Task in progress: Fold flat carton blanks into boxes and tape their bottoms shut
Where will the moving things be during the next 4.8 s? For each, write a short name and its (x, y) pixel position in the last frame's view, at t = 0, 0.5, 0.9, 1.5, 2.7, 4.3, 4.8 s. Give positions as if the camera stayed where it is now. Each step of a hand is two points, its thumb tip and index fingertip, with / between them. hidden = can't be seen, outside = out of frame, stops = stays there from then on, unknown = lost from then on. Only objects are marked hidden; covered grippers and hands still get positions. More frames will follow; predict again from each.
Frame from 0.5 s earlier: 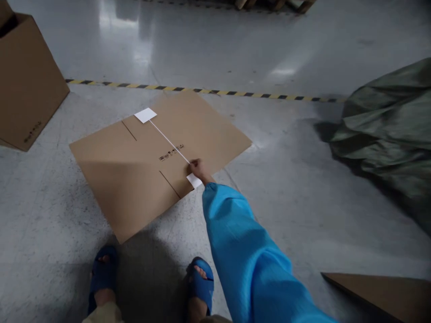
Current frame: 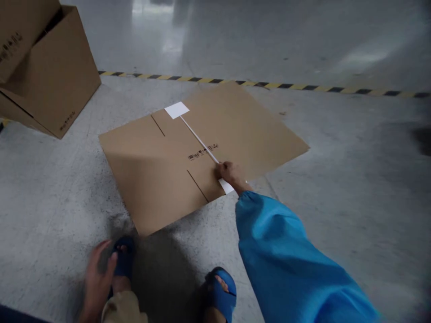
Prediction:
strapped bundle of flat carton blanks: (197, 153) (178, 168) (159, 186) (157, 186) (160, 188) (133, 225) (158, 143)
left hand: (118, 251)/(116, 241) (136, 227)/(135, 213) (108, 240)/(106, 228) (140, 243)/(139, 228) (140, 245)/(140, 231) (82, 250)/(63, 237) unknown
right hand: (218, 164)/(217, 169) (196, 185)/(195, 191) (161, 221)/(164, 224) (162, 208)/(163, 204) (167, 156)/(167, 155) (170, 182)/(176, 192) (254, 165)/(260, 117)

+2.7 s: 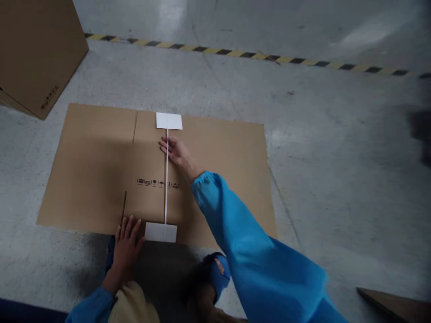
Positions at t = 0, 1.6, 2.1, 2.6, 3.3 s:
strapped bundle of flat carton blanks: (160, 175) (136, 223) (172, 114) (195, 71) (198, 74)
left hand: (139, 235)/(139, 221) (74, 253)/(50, 238) unknown
right hand: (168, 139)/(168, 138) (185, 170)/(194, 183) (330, 142)/(334, 68) (396, 27)/outside (408, 37)/outside

